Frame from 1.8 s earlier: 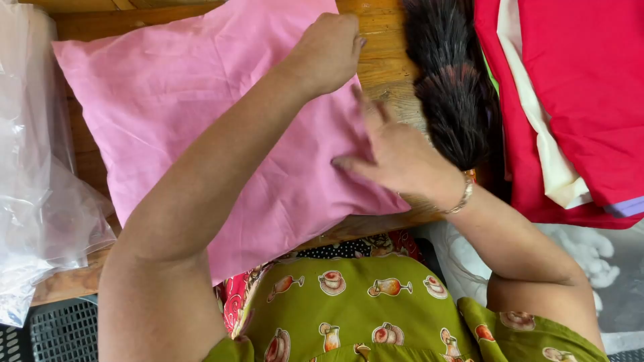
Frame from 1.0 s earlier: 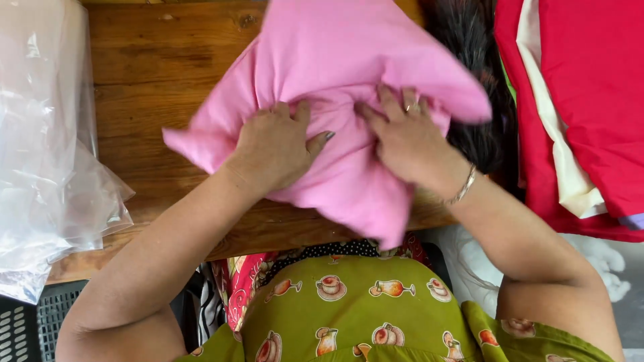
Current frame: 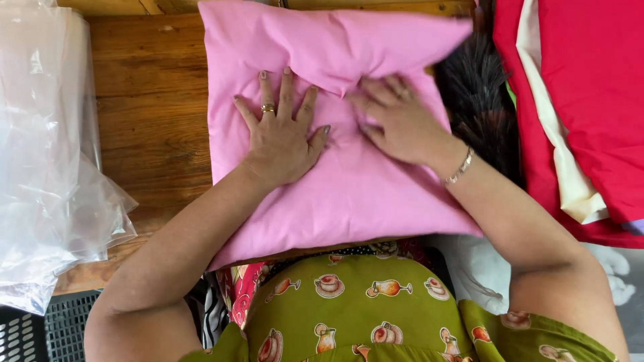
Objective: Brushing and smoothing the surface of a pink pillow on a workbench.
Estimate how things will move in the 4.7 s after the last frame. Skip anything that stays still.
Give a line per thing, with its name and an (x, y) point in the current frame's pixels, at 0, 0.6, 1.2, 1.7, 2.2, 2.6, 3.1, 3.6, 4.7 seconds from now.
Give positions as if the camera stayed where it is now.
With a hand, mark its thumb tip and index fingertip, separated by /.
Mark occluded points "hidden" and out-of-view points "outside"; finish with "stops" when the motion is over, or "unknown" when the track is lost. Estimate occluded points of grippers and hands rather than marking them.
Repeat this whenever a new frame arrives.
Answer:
pink pillow: (337, 136) (337, 130) (336, 128) (318, 125) (319, 116) (312, 124) (310, 150) (315, 149) (316, 141)
left hand: (325, 130)/(312, 89) (329, 107)/(308, 64) (326, 136)/(299, 77) (331, 173)/(319, 149) (333, 211)/(327, 172) (298, 209)/(314, 182) (303, 116)/(302, 77) (322, 136)/(316, 90) (301, 105)/(286, 58)
right hand: (359, 131)/(345, 96) (331, 84)/(317, 54) (347, 98)/(375, 49) (326, 195)/(317, 162) (359, 193)/(370, 169) (346, 192)/(358, 197) (329, 177)/(319, 156) (339, 109)/(321, 70) (330, 98)/(323, 58)

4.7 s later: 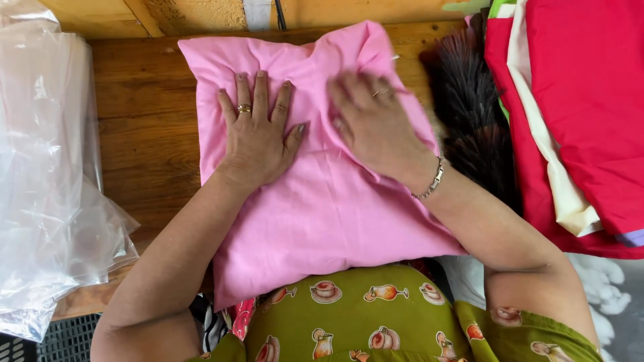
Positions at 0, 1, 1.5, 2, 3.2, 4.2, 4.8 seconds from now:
left hand: (302, 126)/(288, 81) (304, 153)/(291, 111) (307, 202)/(300, 151) (310, 202)/(307, 155) (320, 193)/(316, 148) (310, 136)/(299, 99) (311, 136)/(303, 87)
right hand: (331, 120)/(324, 82) (321, 203)/(307, 166) (343, 216)/(329, 184) (373, 166)/(375, 144) (275, 124)/(259, 110) (352, 91)/(382, 71) (334, 141)/(332, 105)

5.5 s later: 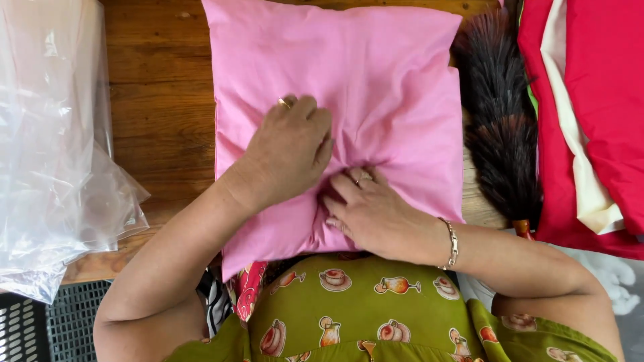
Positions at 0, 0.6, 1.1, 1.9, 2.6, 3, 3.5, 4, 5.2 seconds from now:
pink pillow: (337, 131) (342, 99) (309, 132) (336, 152) (345, 149) (344, 147) (343, 142) (341, 134) (343, 126)
left hand: (329, 144)/(319, 138) (331, 202)/(337, 151) (323, 218)/(312, 200) (352, 143)/(329, 159) (353, 114)/(336, 62) (346, 127)/(331, 72) (337, 123)/(324, 74) (350, 127)/(314, 66) (321, 130)/(300, 64)
right hand: (326, 223)/(324, 202) (372, 174)/(379, 137) (379, 155)/(373, 121) (435, 96)/(430, 100) (374, 141)/(371, 107) (378, 106)/(376, 86) (349, 103)/(336, 71) (330, 117)/(333, 122) (381, 152)/(396, 107)

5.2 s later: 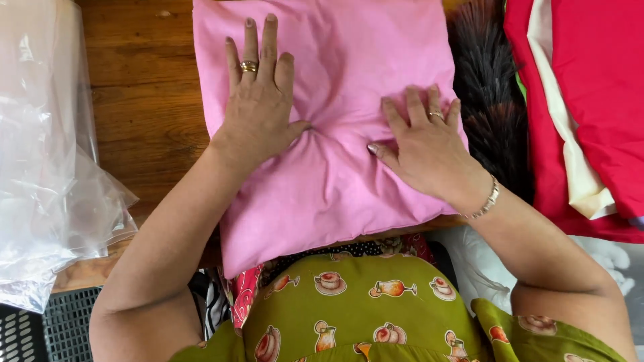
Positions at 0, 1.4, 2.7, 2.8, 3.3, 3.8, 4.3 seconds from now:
pink pillow: (330, 121) (318, 152) (324, 136) (323, 135) (316, 132) (321, 130) (320, 128)
left hand: (309, 126)/(284, 60) (327, 86)/(300, 33) (320, 90)/(291, 40) (311, 78)/(275, 26) (302, 87)/(293, 80) (307, 91)/(295, 63) (298, 68)/(264, 12)
right hand: (370, 145)/(384, 100) (353, 132)/(340, 121) (367, 101)/(366, 72) (412, 82)/(411, 53) (307, 124)/(300, 128) (327, 70)/(318, 34) (360, 80)/(385, 34)

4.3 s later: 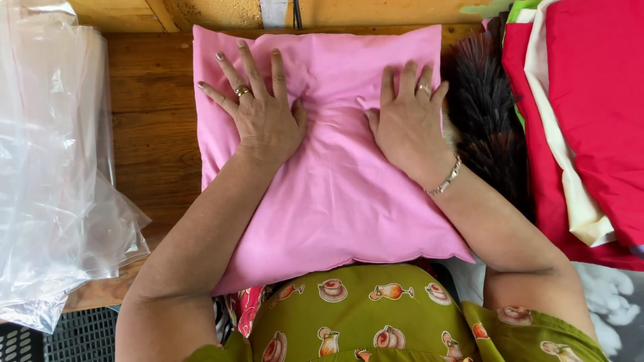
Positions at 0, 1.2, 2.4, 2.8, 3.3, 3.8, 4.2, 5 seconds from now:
pink pillow: (327, 153) (331, 136) (339, 112) (336, 122) (324, 130) (328, 160) (336, 171) (322, 155)
left hand: (307, 96)/(276, 45) (337, 215)/(337, 138) (336, 146)/(329, 114) (335, 139)/(330, 125) (307, 181)/(306, 139) (325, 103)/(313, 65) (329, 117)/(329, 93) (330, 124)/(303, 73)
right hand: (366, 109)/(390, 66) (363, 199)/(362, 153) (321, 236)/(299, 195) (299, 250)/(281, 225) (361, 173)/(365, 145) (345, 120)/(338, 93) (353, 114)/(350, 98) (477, 103)/(490, 92)

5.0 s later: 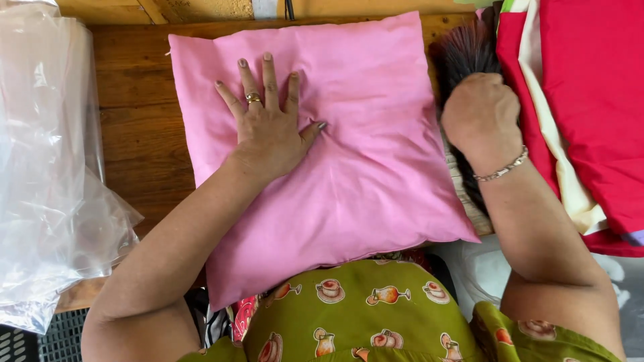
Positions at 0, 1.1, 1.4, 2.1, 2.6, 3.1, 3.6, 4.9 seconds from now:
pink pillow: (317, 151) (318, 159) (324, 159) (346, 131) (332, 144) (329, 171) (344, 164) (340, 154)
dark feather duster: (478, 126) (370, 126) (440, 100) (342, 162) (387, 137) (469, 110) (398, 150) (442, 115)
left hand: (324, 120)/(297, 68) (315, 159)/(286, 104) (320, 152)/(293, 101) (323, 182)/(303, 149) (320, 161)/(272, 121) (352, 219)/(308, 214) (322, 191)/(297, 132) (303, 145)/(282, 126)
right hand: (471, 98)/(484, 86) (371, 127)/(352, 98) (428, 95)/(425, 46) (341, 179)/(349, 123) (409, 161)/(410, 141) (468, 134)/(464, 89) (428, 176)/(412, 144) (456, 126)/(459, 97)

